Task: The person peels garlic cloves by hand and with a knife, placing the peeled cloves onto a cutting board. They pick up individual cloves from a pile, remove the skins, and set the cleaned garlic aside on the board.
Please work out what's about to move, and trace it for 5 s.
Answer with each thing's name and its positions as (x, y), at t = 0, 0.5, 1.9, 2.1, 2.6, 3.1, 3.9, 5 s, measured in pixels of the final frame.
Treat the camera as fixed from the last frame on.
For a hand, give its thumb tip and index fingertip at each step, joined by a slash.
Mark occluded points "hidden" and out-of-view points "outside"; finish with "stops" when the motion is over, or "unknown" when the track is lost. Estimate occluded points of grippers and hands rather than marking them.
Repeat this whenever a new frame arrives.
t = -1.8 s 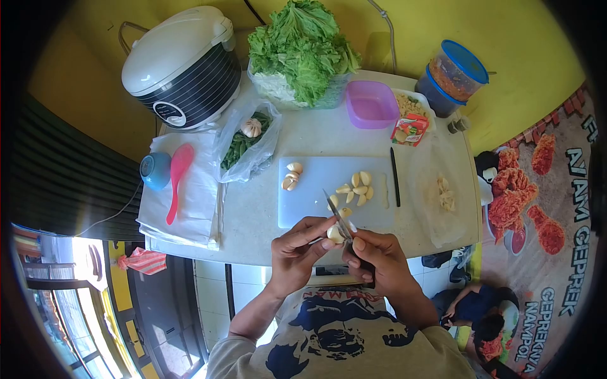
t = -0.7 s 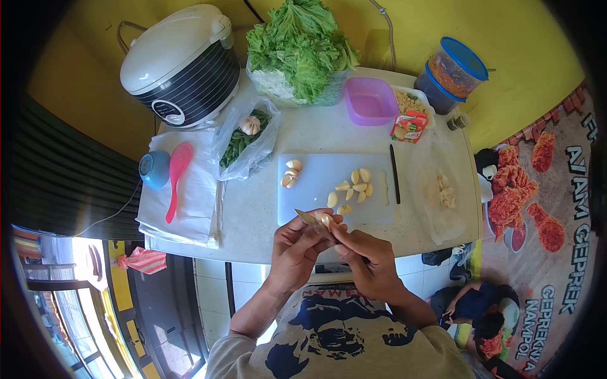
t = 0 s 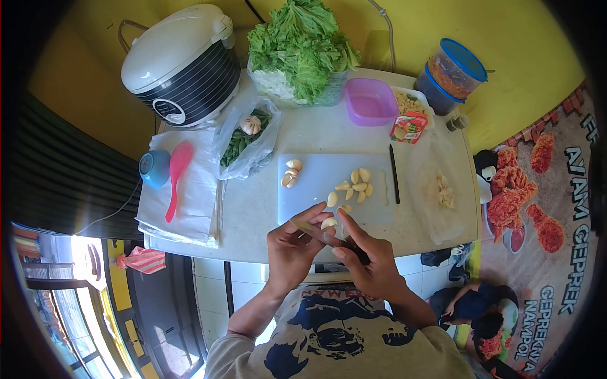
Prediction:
small kitchen knife: (327, 238) (341, 224) (327, 228) (327, 227) (342, 211) (327, 223) (327, 227) (452, 172)
plump garlic clove: (328, 225) (330, 227) (321, 215) (320, 215) (323, 218) (323, 210) (324, 213) (318, 207)
left hand: (329, 233)/(324, 208) (331, 235)/(331, 217) (315, 222)/(318, 210) (316, 223)/(318, 209) (315, 220)/(319, 203) (319, 221)/(323, 205) (321, 222)/(313, 199) (308, 211)/(314, 199)
right hand: (342, 251)/(343, 212) (353, 239)/(342, 216) (340, 244)/(337, 214) (341, 243)/(335, 217) (350, 232)/(337, 214) (340, 240)/(334, 212) (341, 241)/(339, 209) (456, 191)/(458, 178)

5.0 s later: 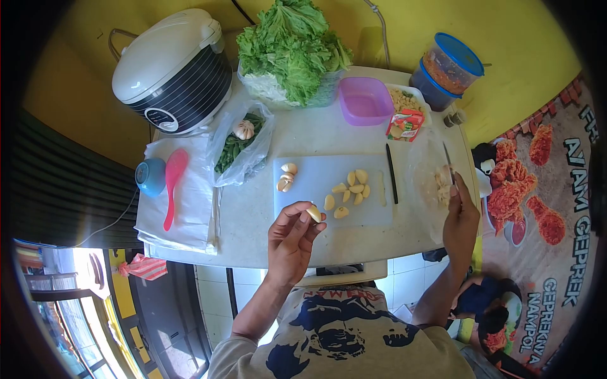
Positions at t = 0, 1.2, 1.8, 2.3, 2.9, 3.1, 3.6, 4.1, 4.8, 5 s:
small kitchen knife: (451, 171) (335, 233) (344, 223) (413, 191) (459, 182) (457, 181) (457, 177) (455, 176) (334, 243) (330, 244)
plump garlic clove: (314, 213) (334, 221) (333, 225) (322, 208) (331, 193) (325, 194) stops
unpeeled garlic clove: (283, 184) (283, 184) (283, 184) (283, 184) (283, 184) (284, 185) (286, 188) (283, 189) (337, 225) (335, 227)
left hand: (304, 217)/(309, 204) (331, 236)/(323, 208) (329, 236)/(324, 211) (320, 216)/(315, 198) (327, 200)/(325, 189) (297, 192)/(292, 177) (289, 195)/(283, 179) (282, 192)/(282, 180) (326, 237)/(340, 216) (325, 240)/(339, 220)
right hand: (455, 191)/(457, 177) (351, 248)/(344, 221) (360, 240)/(351, 216) (418, 209)/(415, 188) (459, 195)/(462, 196) (457, 196)/(461, 200) (457, 194)/(464, 182) (457, 192)/(463, 174) (352, 252)/(345, 226) (348, 254)/(340, 228)

